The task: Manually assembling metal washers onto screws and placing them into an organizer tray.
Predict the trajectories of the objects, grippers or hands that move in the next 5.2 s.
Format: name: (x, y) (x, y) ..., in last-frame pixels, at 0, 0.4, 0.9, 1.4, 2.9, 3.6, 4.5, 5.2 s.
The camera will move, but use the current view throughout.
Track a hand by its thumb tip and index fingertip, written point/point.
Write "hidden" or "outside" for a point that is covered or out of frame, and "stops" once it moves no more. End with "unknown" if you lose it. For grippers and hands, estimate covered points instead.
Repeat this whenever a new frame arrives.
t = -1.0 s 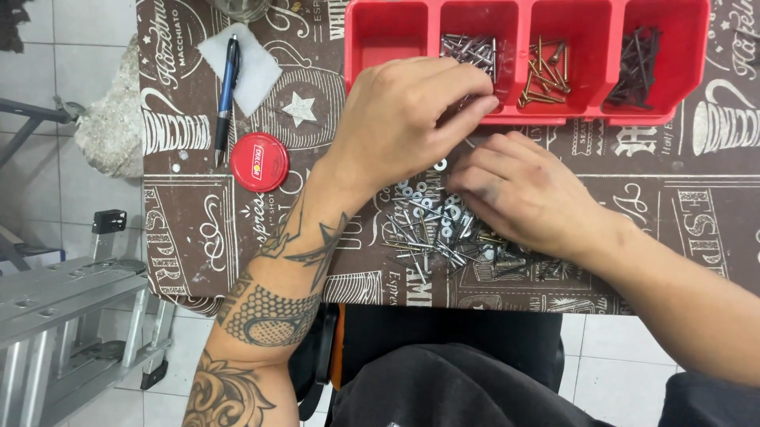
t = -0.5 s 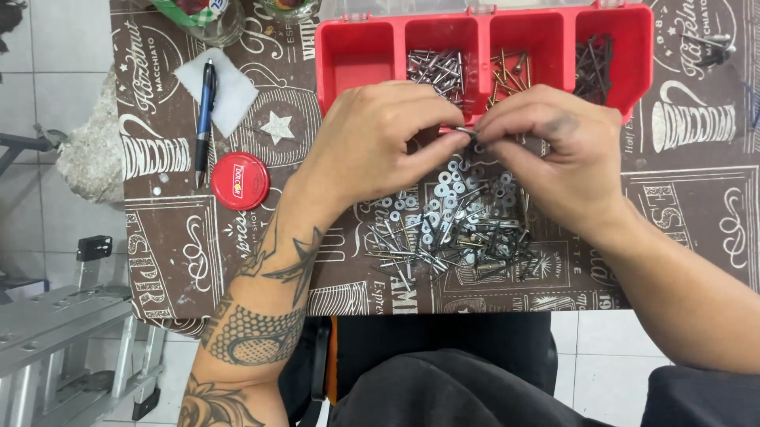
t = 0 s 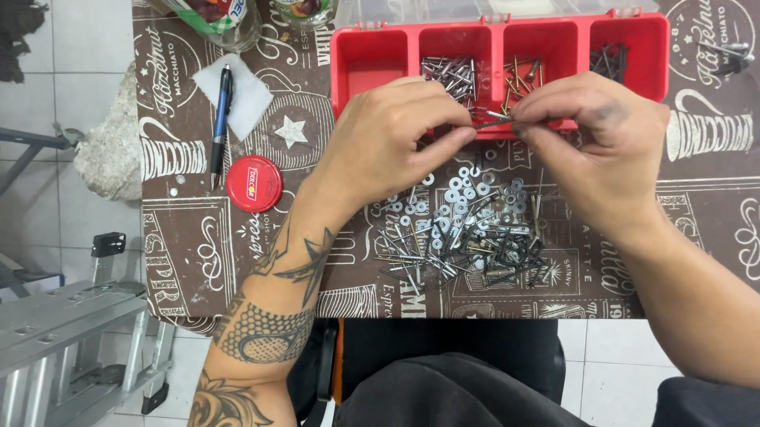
long black screw: (496, 122) (507, 113) (572, 89) (630, 60) hidden hidden hidden hidden
thin silver nail: (487, 115) (482, 111) hidden hidden (463, 71) hidden hidden hidden
left hand: (471, 132)/(465, 132) (469, 116)/(465, 112) (489, 149)/(473, 150) (442, 158)/(452, 170) (435, 80)/(430, 78) (454, 109)/(447, 118) (459, 115)/(453, 123) (460, 114)/(456, 121)
right hand: (516, 116)/(523, 120) (524, 112)/(531, 113) (619, 74)/(633, 70) (670, 28)/(686, 54) (518, 140)/(521, 122) (471, 167)/(477, 162) (488, 168)/(498, 163) (509, 94)/(501, 93)

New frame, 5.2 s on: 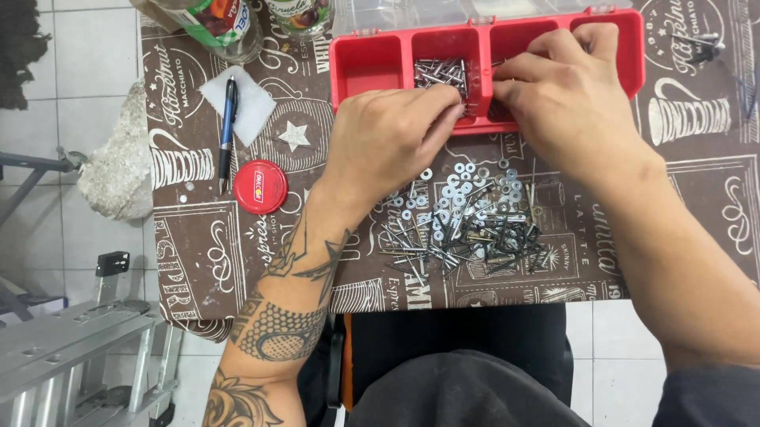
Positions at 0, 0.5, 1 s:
left hand: (459, 107)/(455, 113) (452, 101)/(450, 105) (461, 102)/(436, 120)
right hand: (503, 89)/(495, 89) (549, 59)/(549, 61) unknown

